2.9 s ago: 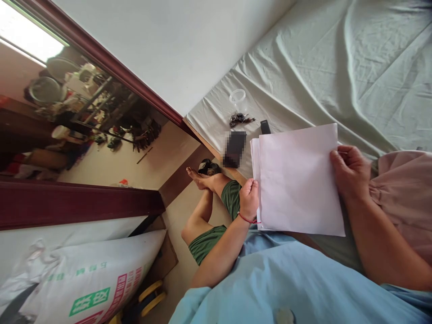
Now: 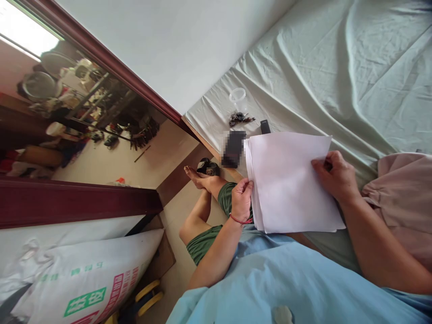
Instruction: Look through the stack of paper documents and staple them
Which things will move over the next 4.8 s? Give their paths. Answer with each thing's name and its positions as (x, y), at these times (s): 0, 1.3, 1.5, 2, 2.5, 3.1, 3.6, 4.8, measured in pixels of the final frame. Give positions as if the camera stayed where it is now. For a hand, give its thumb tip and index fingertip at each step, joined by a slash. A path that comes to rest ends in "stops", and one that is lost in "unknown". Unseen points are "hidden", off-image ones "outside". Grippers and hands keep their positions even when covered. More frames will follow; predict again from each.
left hand: (255, 182)/(254, 179) (259, 183)/(253, 176) (254, 179)/(257, 183) (255, 181)/(251, 185) (251, 182)/(248, 187) (250, 185)/(247, 188) (248, 177)/(249, 181) (257, 173)/(257, 180)
right hand: (314, 163)/(320, 161) (319, 161)/(320, 162) (319, 161)/(320, 162) (321, 160)/(322, 160) (319, 160)/(321, 160) (319, 161)/(322, 161) (321, 160)/(322, 161) (327, 157)/(331, 152)

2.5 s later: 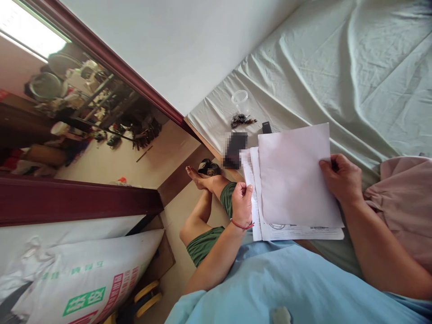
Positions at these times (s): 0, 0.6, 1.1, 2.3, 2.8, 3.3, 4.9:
stack of white paper documents: (295, 183) (295, 183) (295, 183) (299, 181) (308, 174) (301, 178) (297, 177)
left hand: (253, 183)/(249, 189) (252, 187)/(248, 189) (250, 179)/(251, 183) (258, 174)/(259, 182) (264, 175)/(264, 182) (258, 167)/(253, 167) (259, 169)/(255, 174)
right hand: (321, 163)/(323, 163) (321, 163)/(323, 163) (323, 163)/(324, 163) (329, 160)/(333, 154) (344, 158)/(349, 149) (327, 159)/(328, 157) unknown

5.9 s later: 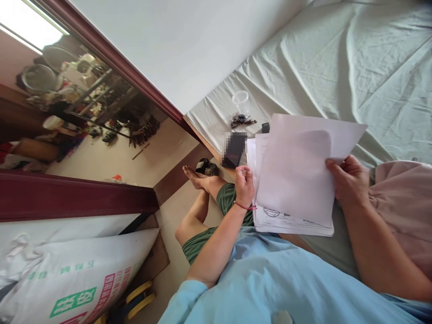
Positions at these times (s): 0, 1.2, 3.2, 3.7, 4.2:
stack of white paper documents: (297, 176) (300, 172) (290, 185) (305, 176) (292, 185)

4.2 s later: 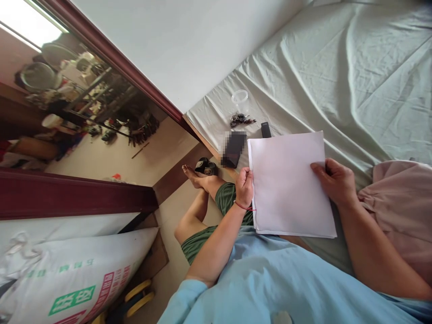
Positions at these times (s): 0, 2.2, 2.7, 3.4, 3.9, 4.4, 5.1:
left hand: (253, 169)/(254, 173) (241, 165)/(221, 155) (241, 165)/(222, 154) (245, 161)/(224, 148) (241, 151)/(227, 134) stops
right hand: (313, 166)/(321, 175) (312, 167)/(318, 166) (310, 166)/(318, 167) (309, 170)/(319, 166) (312, 169)/(318, 168) stops

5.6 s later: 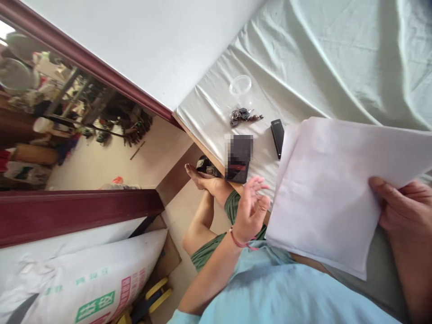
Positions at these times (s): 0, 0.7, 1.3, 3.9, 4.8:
stack of white paper documents: (329, 189) (316, 206) (321, 204) (335, 192) (335, 192)
left hand: (266, 198)/(261, 179) (272, 201)/(274, 198) (266, 198)/(257, 187) (277, 201)/(279, 198) (278, 202)/(275, 209)
right hand: (366, 179)/(373, 172) (348, 182)/(347, 180) (359, 180)/(356, 180) (374, 176)/(375, 176) unknown

